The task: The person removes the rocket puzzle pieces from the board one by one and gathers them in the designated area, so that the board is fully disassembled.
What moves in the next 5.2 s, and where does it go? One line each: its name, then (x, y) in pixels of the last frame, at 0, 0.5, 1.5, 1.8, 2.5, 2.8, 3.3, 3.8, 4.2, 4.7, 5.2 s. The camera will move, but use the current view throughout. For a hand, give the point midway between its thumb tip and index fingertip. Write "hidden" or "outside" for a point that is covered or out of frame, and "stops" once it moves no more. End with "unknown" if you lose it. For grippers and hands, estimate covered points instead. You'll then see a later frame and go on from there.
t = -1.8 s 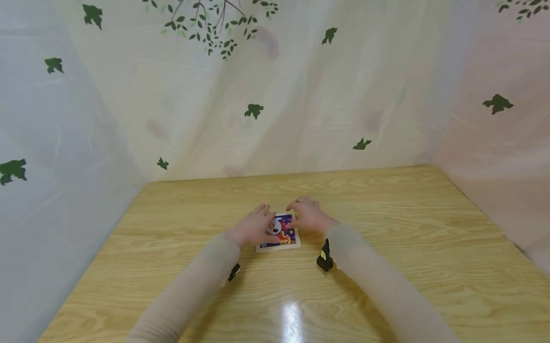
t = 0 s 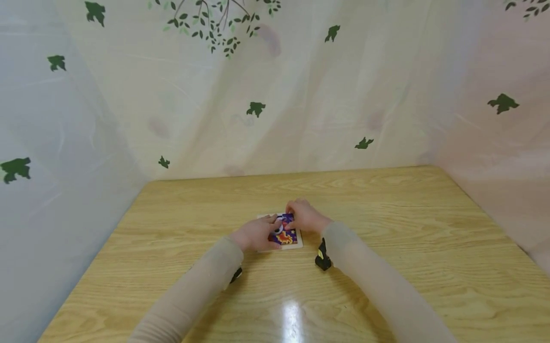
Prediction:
purple corner puzzle piece: (289, 217) (289, 217) (297, 207) (303, 206) (339, 195) (352, 199) (358, 210) stops
right hand: (287, 221) (287, 220) (297, 207) (304, 202) (338, 193) (352, 197) (356, 209) (359, 210) (359, 211) (360, 212) (355, 209)

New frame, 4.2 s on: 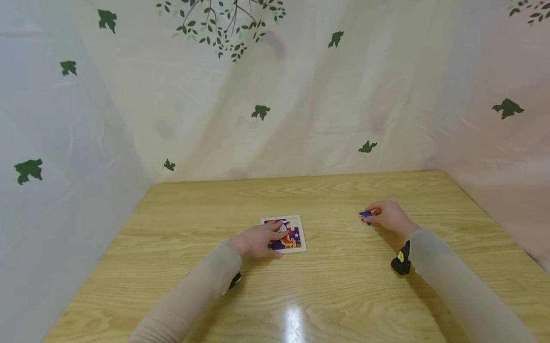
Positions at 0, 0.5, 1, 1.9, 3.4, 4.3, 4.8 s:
right hand: (364, 217) (365, 217) (360, 215) (312, 218) (287, 225) stops

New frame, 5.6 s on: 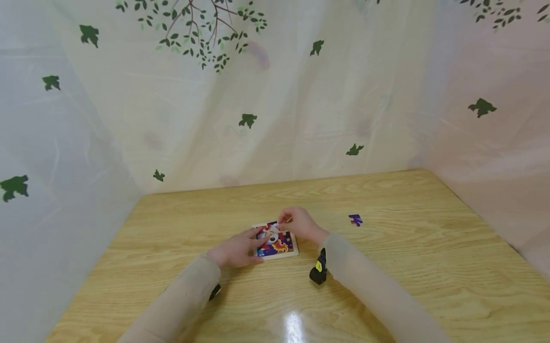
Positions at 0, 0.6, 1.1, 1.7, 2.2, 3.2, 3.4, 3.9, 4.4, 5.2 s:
white and purple edge puzzle piece: (273, 227) (285, 222) (307, 216) (333, 209) (342, 216) stops
right hand: (280, 225) (292, 222) (315, 214) (340, 208) (348, 213) (348, 217) (349, 217) (349, 214) (342, 213) (311, 219)

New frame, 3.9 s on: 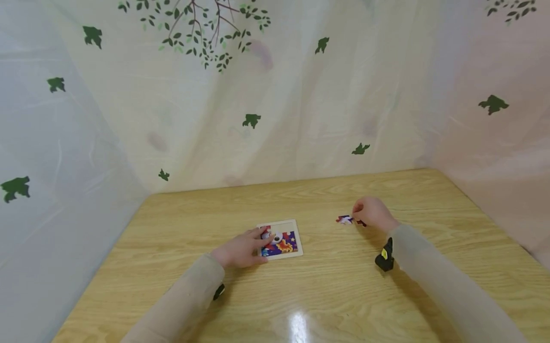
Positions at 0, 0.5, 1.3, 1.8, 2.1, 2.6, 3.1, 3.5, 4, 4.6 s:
right hand: (354, 216) (347, 215) (315, 220) (300, 227) (289, 228) (276, 230) (271, 234) stops

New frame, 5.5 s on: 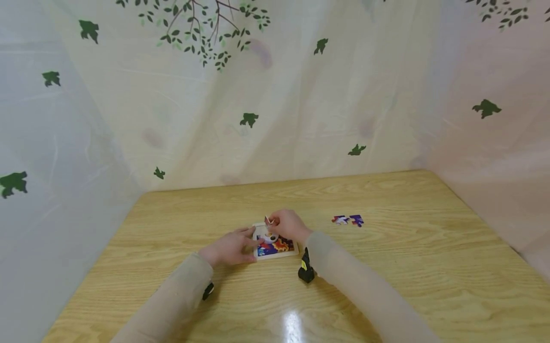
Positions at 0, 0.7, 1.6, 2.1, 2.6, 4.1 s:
red corner puzzle piece: (269, 222) (276, 218) (312, 213) (326, 217) stops
right hand: (269, 228) (273, 219) (312, 211) (325, 216) (324, 217) (323, 220)

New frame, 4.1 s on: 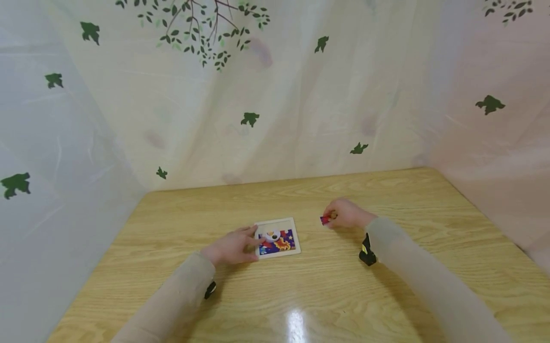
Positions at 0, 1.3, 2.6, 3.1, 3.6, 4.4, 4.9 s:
left hand: (264, 249) (263, 249) (265, 246) (276, 243) stops
right hand: (326, 223) (300, 229) (285, 235) (286, 234) (286, 234) (285, 236) (288, 229)

